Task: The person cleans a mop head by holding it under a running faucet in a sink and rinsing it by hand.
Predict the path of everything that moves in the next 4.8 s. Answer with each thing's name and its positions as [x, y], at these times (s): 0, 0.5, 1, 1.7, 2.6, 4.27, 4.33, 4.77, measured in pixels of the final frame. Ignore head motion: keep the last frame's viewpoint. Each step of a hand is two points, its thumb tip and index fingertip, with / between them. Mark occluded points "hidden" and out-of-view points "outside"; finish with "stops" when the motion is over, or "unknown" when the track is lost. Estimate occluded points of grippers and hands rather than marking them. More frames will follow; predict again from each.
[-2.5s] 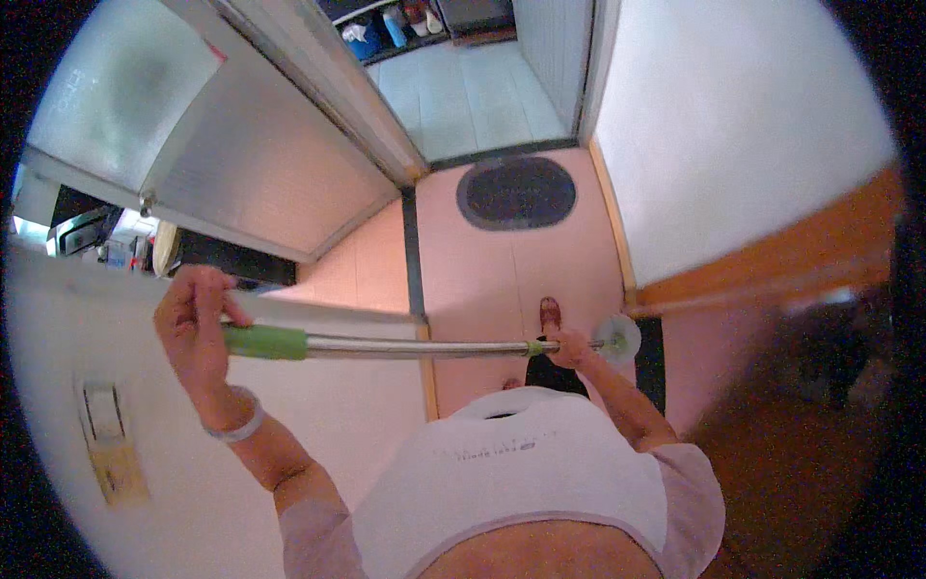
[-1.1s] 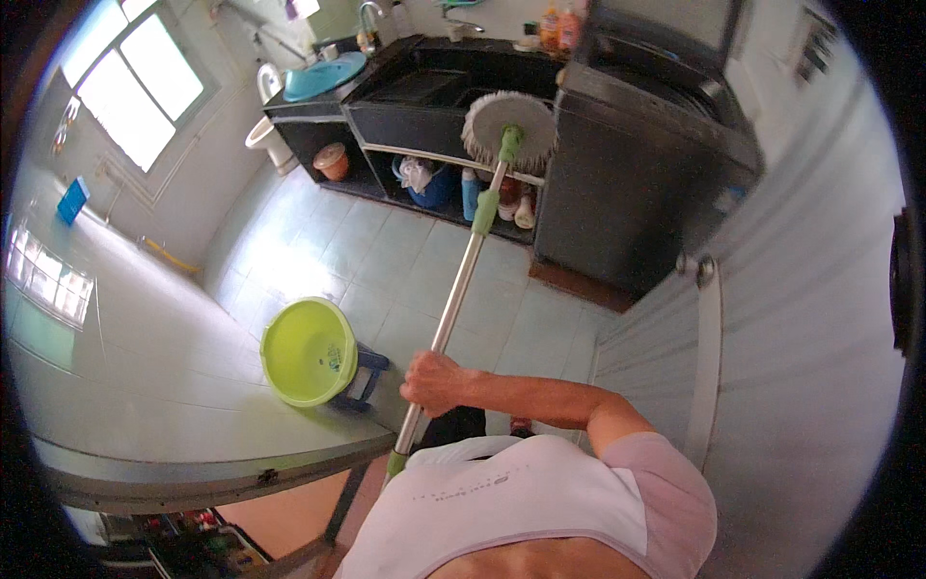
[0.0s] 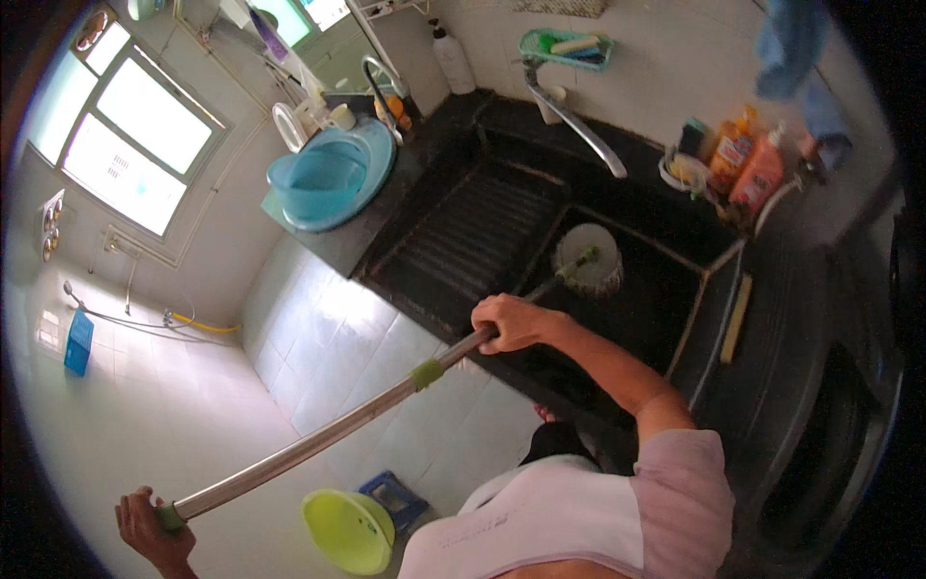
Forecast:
spin mop with steel and green handle: [427, 373] [405, 368] [396, 346] [373, 420] [413, 366] [445, 371] [446, 381] [451, 302]
chrome faucet lever: [530, 65] [524, 45] [534, 67] [534, 67] hidden hidden hidden hidden
left hand: [150, 506]/[145, 496] [131, 452]/[130, 436] [127, 410]/[126, 399] [157, 480]/[152, 480] [175, 418]/[156, 445] unknown
right hand: [484, 348]/[488, 332] [513, 72]/[502, 47] [580, 172]/[572, 162] [454, 369]/[481, 372] [484, 319]/[514, 321] [503, 313]/[522, 319] [500, 319]/[520, 325] [504, 269]/[526, 278]

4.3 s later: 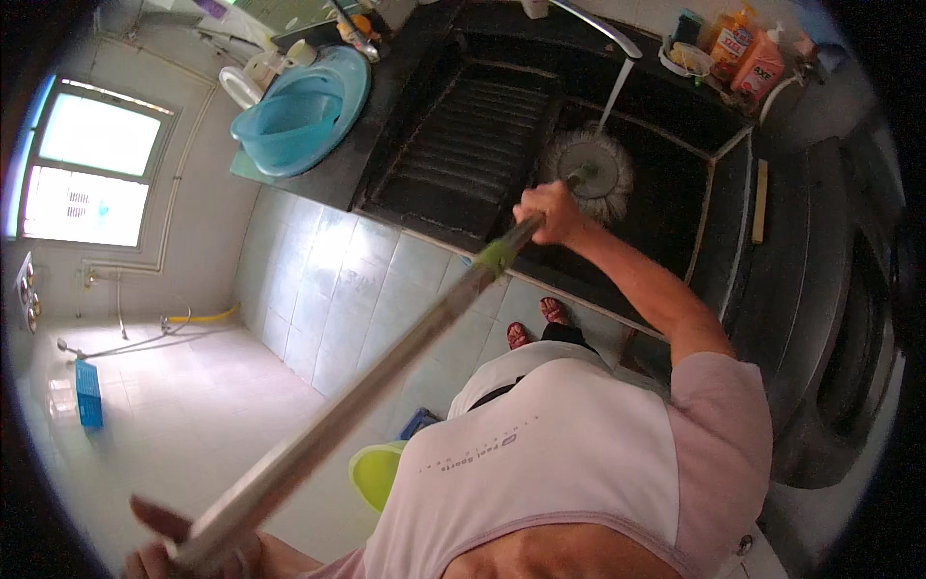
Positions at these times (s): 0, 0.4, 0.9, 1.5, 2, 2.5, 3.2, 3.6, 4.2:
spin mop with steel and green handle: [475, 276] [459, 196] [446, 223] [419, 302] [454, 245] [431, 311] [459, 285] [467, 258] [468, 253]
right hand: [518, 198]/[540, 201] [509, 150]/[533, 156] [512, 169]/[533, 168] [511, 213]/[524, 210] [541, 190]/[549, 185] [529, 224]/[533, 218] [533, 218]/[536, 205] [537, 204]/[541, 191] [542, 198]/[545, 185]

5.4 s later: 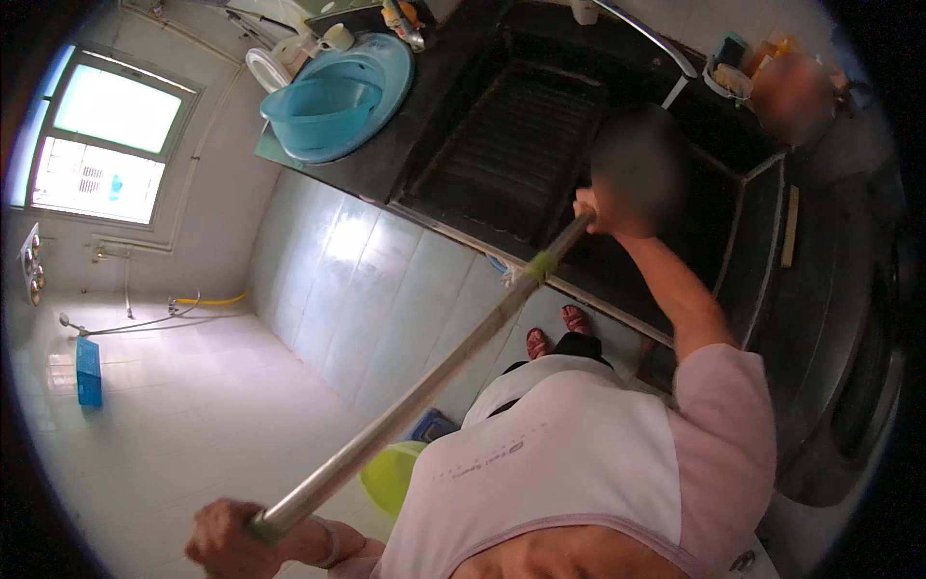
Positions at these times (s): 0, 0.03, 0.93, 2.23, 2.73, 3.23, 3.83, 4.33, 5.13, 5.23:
spin mop with steel and green handle: [514, 297] [516, 287] [505, 335] [521, 314] [481, 335] [514, 284] [501, 326] [514, 332] [472, 313] [463, 300]
left hand: [208, 560]/[219, 544] [217, 557]/[228, 537] outside/[246, 578] outside outside [217, 568]/[230, 555] [306, 515]/[322, 520] [347, 518]/[358, 523] [253, 493]/[266, 491] [216, 477]/[232, 477]
right hand: [575, 228]/[580, 217] [578, 221]/[583, 209] [582, 204]/[602, 213] [587, 195]/[607, 202] [560, 230]/[570, 226] [566, 222]/[570, 213] [553, 261]/[550, 250] [550, 278]/[545, 270] [536, 240]/[538, 232] [540, 227]/[538, 217]

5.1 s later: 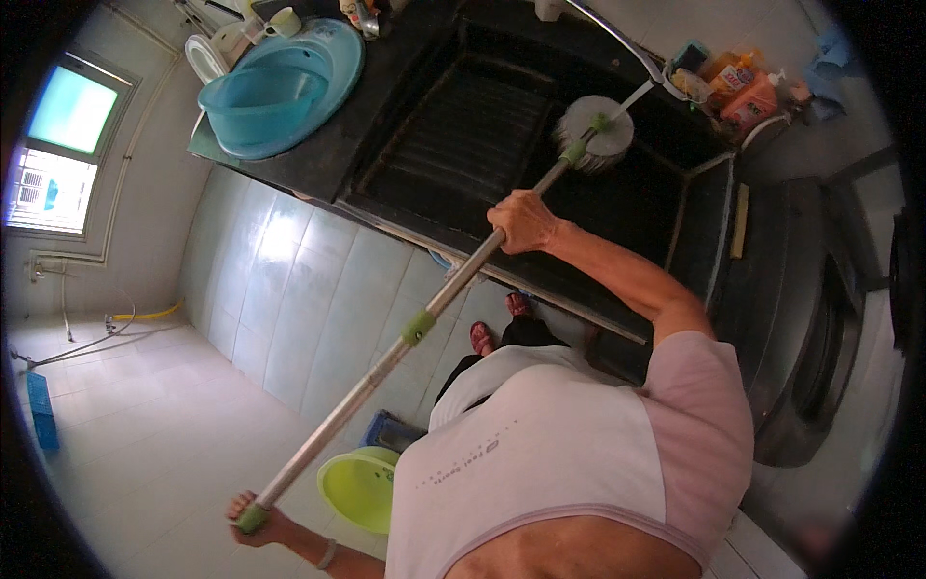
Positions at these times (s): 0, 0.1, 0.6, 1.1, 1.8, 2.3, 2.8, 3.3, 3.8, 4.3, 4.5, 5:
spin mop with steel and green handle: [434, 307] [426, 295] [456, 282] [456, 282] [456, 282] [456, 282] [456, 282] [456, 282] [456, 282] [521, 206] [532, 197] [529, 220]
left hand: [231, 523]/[244, 518] [192, 514]/[209, 511] [223, 404]/[196, 409] [579, 81]/[597, 101] [670, 142]/[669, 144] [601, 91]/[611, 101] [599, 139]/[608, 124] [620, 150]/[620, 129] [594, 150]/[582, 144] [537, 222]/[519, 193] [551, 202]/[525, 188] [566, 205]/[551, 219]
right hand: [502, 233]/[505, 225] [505, 219]/[504, 210] [604, 105]/[605, 115] [594, 101]/[591, 107] [589, 93]/[573, 90] [595, 92]/[592, 92] [611, 111]/[602, 99] [620, 112]/[601, 106] [599, 101]/[592, 104] [566, 163]/[569, 176] [559, 174]/[561, 187] [619, 154]/[607, 162]

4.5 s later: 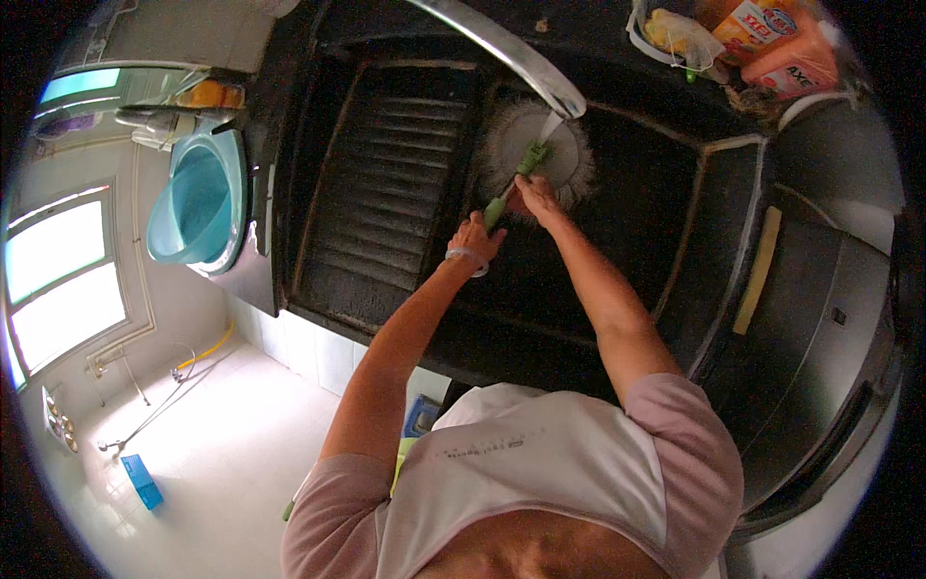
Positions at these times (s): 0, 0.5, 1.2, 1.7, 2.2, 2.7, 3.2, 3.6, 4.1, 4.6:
spin mop with steel and green handle: [489, 219] [466, 278] [468, 277] [466, 279] [468, 290] [451, 280] [459, 277] [459, 274] [454, 286] [453, 283]
left hand: [504, 233]/[474, 216] [488, 282]/[475, 297] [484, 282]/[473, 306] [482, 284]/[473, 309] [478, 297]/[475, 324] [464, 287]/[463, 314] [477, 281]/[472, 309] [477, 280]/[471, 307] [463, 290]/[469, 320] [458, 288]/[464, 317]
right hand: [522, 176]/[529, 190] [591, 148]/[581, 154] [521, 113]/[531, 97] [527, 108]/[532, 106] [599, 150]/[571, 169] [611, 165]/[559, 150] [538, 128]/[526, 136] [531, 131]/[524, 134] [587, 149]/[560, 161] [609, 165]/[561, 146]

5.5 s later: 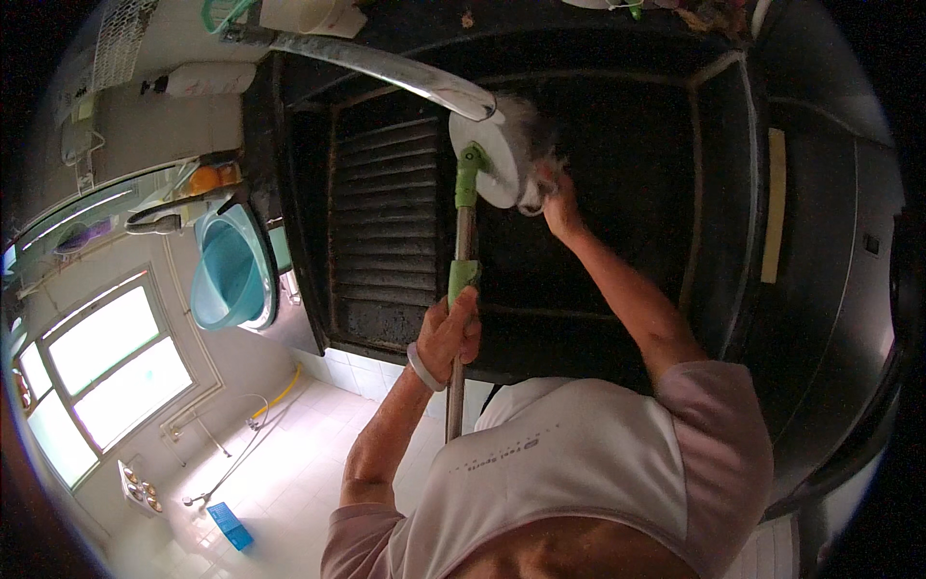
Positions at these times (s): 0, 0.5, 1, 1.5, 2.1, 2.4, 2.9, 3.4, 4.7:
spin mop with steel and green handle: [464, 278] [470, 328] [463, 314] [478, 297] [473, 305] [465, 329] [491, 325] [494, 322] [499, 322]
left hand: [469, 291]/[471, 314] [481, 343]/[477, 359] [479, 326]/[475, 343] [493, 307]/[488, 326] [488, 317]/[480, 334] [477, 342]/[469, 347] [490, 316]/[485, 316] [491, 313]/[491, 314] [501, 313]/[500, 313]
right hand: [534, 173]/[526, 170] [519, 115]/[509, 129] [520, 82]/[491, 122] [500, 93]/[494, 106] [587, 137]/[579, 157] [477, 111]/[477, 132] [507, 90]/[490, 130] [522, 100]/[496, 113] [541, 118]/[515, 114]

